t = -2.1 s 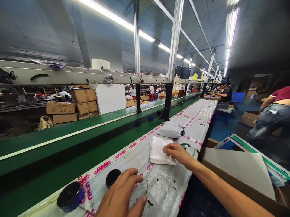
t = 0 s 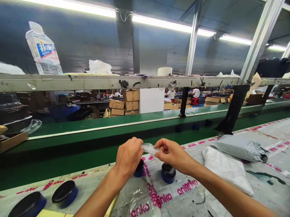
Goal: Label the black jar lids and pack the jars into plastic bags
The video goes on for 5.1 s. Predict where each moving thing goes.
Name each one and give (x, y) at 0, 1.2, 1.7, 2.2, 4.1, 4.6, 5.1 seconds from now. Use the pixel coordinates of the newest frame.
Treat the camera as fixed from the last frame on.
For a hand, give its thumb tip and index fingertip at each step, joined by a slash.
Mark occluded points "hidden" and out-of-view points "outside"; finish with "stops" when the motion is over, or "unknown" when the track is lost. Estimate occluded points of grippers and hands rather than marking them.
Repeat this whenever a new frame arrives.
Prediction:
blue jar with black lid: (139, 168) (138, 165) (140, 164) (143, 163) hidden hidden hidden
small clear plastic bag: (150, 149) (138, 160) (140, 159) (143, 158) hidden hidden hidden
left hand: (138, 148)/(143, 147) (127, 174)/(131, 178) unknown
right hand: (155, 153)/(156, 149) (146, 176)/(146, 175) unknown

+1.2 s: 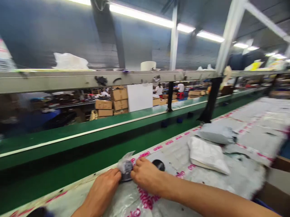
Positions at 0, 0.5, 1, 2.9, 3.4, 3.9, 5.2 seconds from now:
yellow label sheet: (95, 205) (95, 205) (95, 205) (95, 205) (95, 205) (95, 205) (134, 216)

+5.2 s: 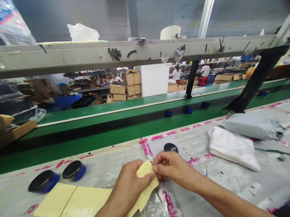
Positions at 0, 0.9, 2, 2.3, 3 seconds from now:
yellow label sheet: (146, 183) (151, 188) (153, 189) stops
left hand: (153, 173)/(149, 176) (155, 184)/(153, 189) (162, 184)/(156, 190) (158, 185)/(153, 191) (162, 179)/(158, 187)
right hand: (152, 170)/(154, 169) (164, 181)/(159, 184) (165, 181)/(161, 181) (165, 182)/(161, 183) (166, 179)/(163, 181)

